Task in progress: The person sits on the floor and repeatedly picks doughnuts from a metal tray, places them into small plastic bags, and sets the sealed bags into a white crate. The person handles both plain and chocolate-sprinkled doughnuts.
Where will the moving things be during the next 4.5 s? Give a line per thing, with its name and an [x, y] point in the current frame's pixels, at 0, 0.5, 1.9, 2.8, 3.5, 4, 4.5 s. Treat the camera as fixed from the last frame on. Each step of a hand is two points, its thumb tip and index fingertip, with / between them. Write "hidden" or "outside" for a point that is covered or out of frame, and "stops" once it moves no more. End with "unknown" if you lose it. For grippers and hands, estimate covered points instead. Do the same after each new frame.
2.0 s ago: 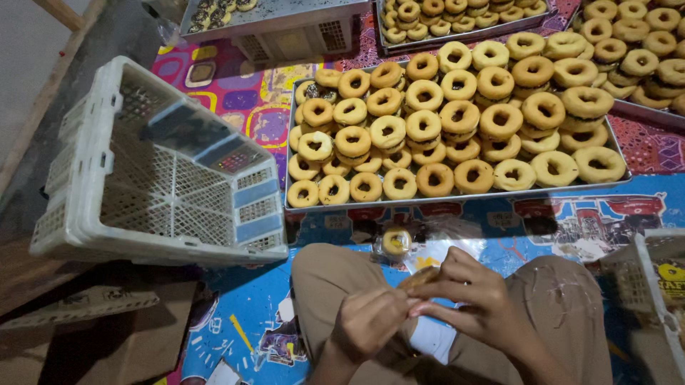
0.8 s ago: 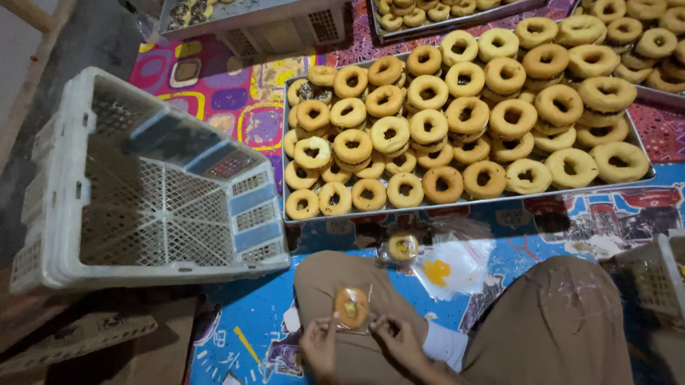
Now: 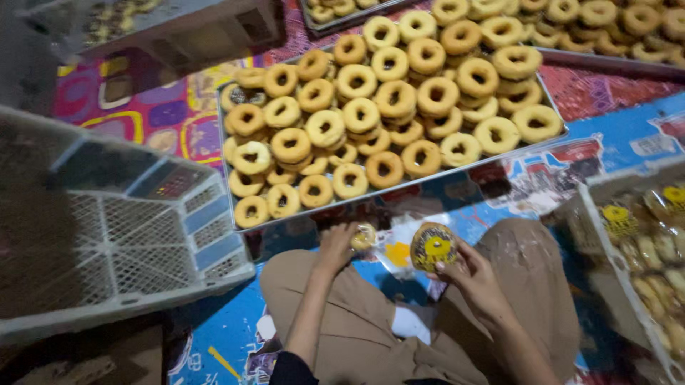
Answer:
bagged sprinkled doughnut: [433, 247] [497, 247] [593, 247] [621, 264] stops
bagged sprinkled doughnut: [362, 236] [411, 246] hidden hidden hidden hidden hidden
bagged sprinkled doughnuts: hidden [367, 234] [367, 236] [530, 289] [616, 254] [653, 313] [653, 313]
clear bag with yellow logo: hidden hidden hidden hidden hidden [398, 248] [412, 243]
left hand: [356, 247]/[359, 225] [384, 248]/[411, 243] [380, 253]/[362, 225] [447, 271]/[469, 258] [310, 275]/[284, 263] [391, 259]/[379, 235] [401, 257]/[378, 241]
right hand: [442, 267]/[442, 240] [516, 246]/[522, 230] [606, 255]/[627, 261] [530, 307]/[557, 263] [583, 254]/[602, 247] [410, 247]/[419, 242] [412, 225]/[414, 224]

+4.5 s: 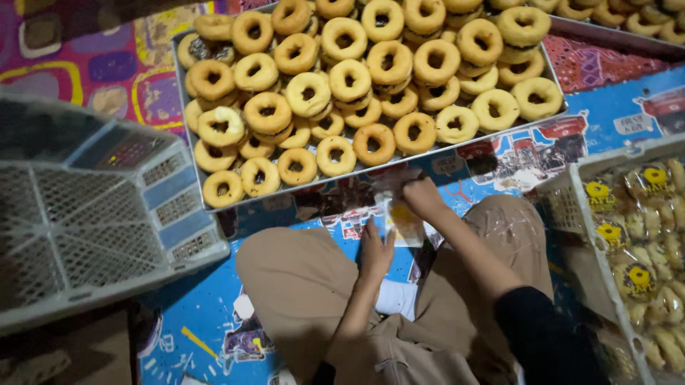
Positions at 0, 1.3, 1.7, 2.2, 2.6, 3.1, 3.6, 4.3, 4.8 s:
pale chocolate-sprinkled doughnut: [308, 94] [286, 93] [346, 261] [357, 246] [438, 286] [410, 304] [333, 257] [352, 226] [352, 227]
clear bag with yellow logo: [404, 214] [262, 230] [290, 251] [345, 263] [440, 307] [417, 319] [335, 256] [352, 226] [352, 227]
clear bag with yellow logo: hidden hidden hidden hidden hidden hidden hidden [398, 223] [445, 215]
left hand: [394, 229]/[369, 213] [242, 235]/[252, 219] [284, 245]/[286, 214] [336, 244]/[322, 221] [416, 288]/[410, 278] [408, 331]/[410, 316] [307, 227]/[304, 226] [343, 219]/[331, 213] [429, 263]/[428, 237]
right hand: [404, 194]/[406, 194] [291, 116]/[305, 80] [358, 286]/[366, 249] [356, 265]/[357, 255] [453, 277]/[452, 266] [419, 301]/[416, 291] [355, 211]/[354, 208] [397, 209]/[401, 208] [430, 249]/[427, 212]

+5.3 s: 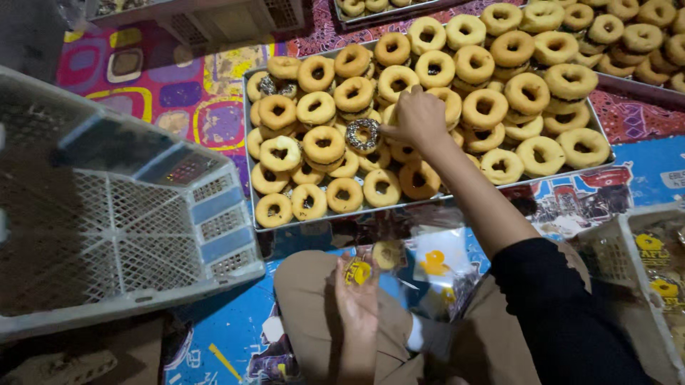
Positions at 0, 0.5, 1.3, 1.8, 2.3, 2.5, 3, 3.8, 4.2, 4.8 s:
chocolate-sprinkled doughnut: [398, 118] [423, 291] [498, 383] [485, 370] [341, 255] [346, 293] [389, 254] stops
clear bag with yellow logo: [358, 272] [359, 238] [495, 373] [483, 373] [340, 264] [346, 296] [388, 255] stops
clear bag with yellow logo: hidden hidden hidden hidden [438, 290] [438, 290] [439, 284] [450, 298] [444, 289] [444, 284]
left hand: [337, 265]/[346, 256] [332, 227]/[350, 208] [461, 312]/[454, 309] [475, 372]/[477, 359] [324, 276]/[318, 281] [331, 303]/[326, 307] [381, 255]/[379, 245] [427, 284]/[411, 260] [419, 269]/[429, 245] [432, 295]/[443, 259]
right hand: [378, 127]/[407, 110] [432, 310]/[449, 277] [518, 311]/[517, 282] [508, 308]/[499, 284] [363, 275]/[364, 281] [389, 290]/[391, 299] [447, 270]/[450, 267] [457, 293]/[467, 252] [436, 312]/[445, 276] [444, 317]/[432, 291]

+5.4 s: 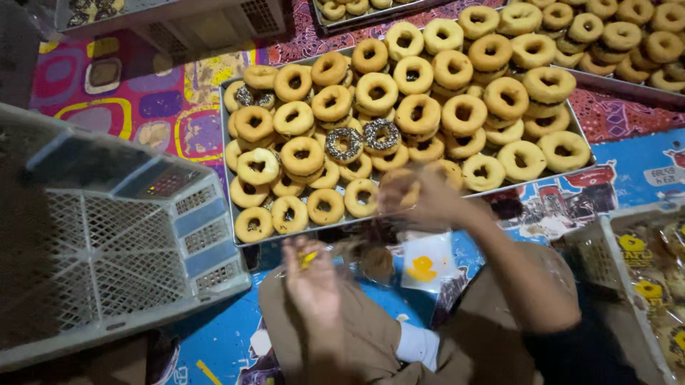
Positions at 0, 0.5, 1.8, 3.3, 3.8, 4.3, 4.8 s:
chocolate-sprinkled doughnut: [417, 113] [402, 126] [437, 378] [329, 344] [325, 308] [375, 262] [375, 262]
clear bag with yellow logo: [308, 259] [293, 246] [435, 382] [330, 346] [325, 311] [375, 265] [375, 265]
clear bag with yellow logo: hidden hidden hidden hidden hidden [412, 267] [446, 279]
left hand: [280, 249]/[285, 239] [272, 247]/[284, 234] [395, 312]/[417, 313] [305, 321]/[303, 322] [306, 312]/[305, 318] [360, 263]/[353, 264] [451, 269]/[454, 263]
right hand: [383, 212]/[382, 195] [399, 156]/[408, 109] [435, 352]/[424, 338] [347, 315]/[348, 315] [343, 304]/[344, 319] [419, 254]/[420, 248] [447, 292]/[440, 282]

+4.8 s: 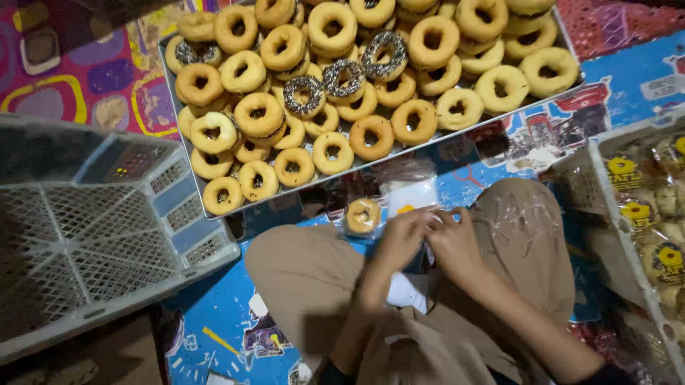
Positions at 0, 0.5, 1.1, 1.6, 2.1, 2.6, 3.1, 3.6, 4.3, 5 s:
chocolate-sprinkled doughnut: [432, 40] [432, 40] [385, 238] [334, 259] [454, 317] outside [324, 304] [303, 292] [419, 245] [522, 274]
clear bag with yellow logo: [430, 227] [303, 218] [307, 219] [320, 268] [458, 338] outside [324, 304] [303, 293] [419, 248] [525, 275]
left hand: [433, 216]/[437, 209] [279, 211]/[290, 203] [278, 216]/[295, 195] [326, 253]/[317, 206] [420, 320]/[415, 316] [358, 354]/[354, 350] [290, 255]/[291, 256] [287, 299]/[271, 301] [368, 241]/[368, 200] [483, 240]/[500, 248]
right hand: [433, 239]/[426, 229] [391, 119]/[424, 112] [403, 258]/[409, 216] [365, 294]/[365, 267] [487, 321]/[469, 298] [477, 229]/[481, 202] [327, 258]/[334, 263] [324, 292]/[327, 284] [420, 250]/[421, 218] [515, 295]/[543, 240]

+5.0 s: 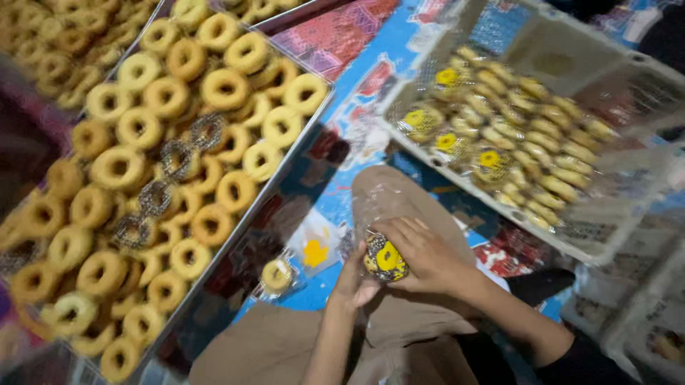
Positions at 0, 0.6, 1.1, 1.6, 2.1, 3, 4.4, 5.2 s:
chocolate-sprinkled doughnut: [277, 276] [298, 267] [277, 273] [393, 256] [567, 200] [503, 211] hidden hidden
chocolate-sprinkled doughnut: [386, 258] [530, 186] [548, 180] [548, 180] [548, 180] hidden hidden hidden
chocolate-sprinkled doughnut: [224, 90] [224, 90] [224, 90] [224, 90] [224, 90] [224, 90] [224, 90] [267, 295]
clear bag with yellow logo: [277, 276] [298, 267] [277, 273] [393, 256] [567, 200] [503, 211] hidden hidden
clear bag with yellow logo: [386, 258] [530, 186] [548, 180] [548, 180] [548, 180] hidden hidden hidden
clear bag with yellow logo: hidden hidden hidden hidden hidden [308, 248] outside [207, 305]
left hand: [361, 241]/[387, 235] [310, 286]/[288, 241] [295, 279]/[263, 256] [342, 295]/[356, 267] [296, 284]/[312, 272] [342, 353]/[321, 338] outside [178, 325]/[185, 301]
right hand: [386, 280]/[374, 226] [524, 209]/[531, 167] [478, 200]/[483, 164] [393, 273]/[374, 229] [551, 219]/[568, 181] [306, 230]/[302, 223] [313, 145]/[304, 121] [277, 302]/[270, 254]

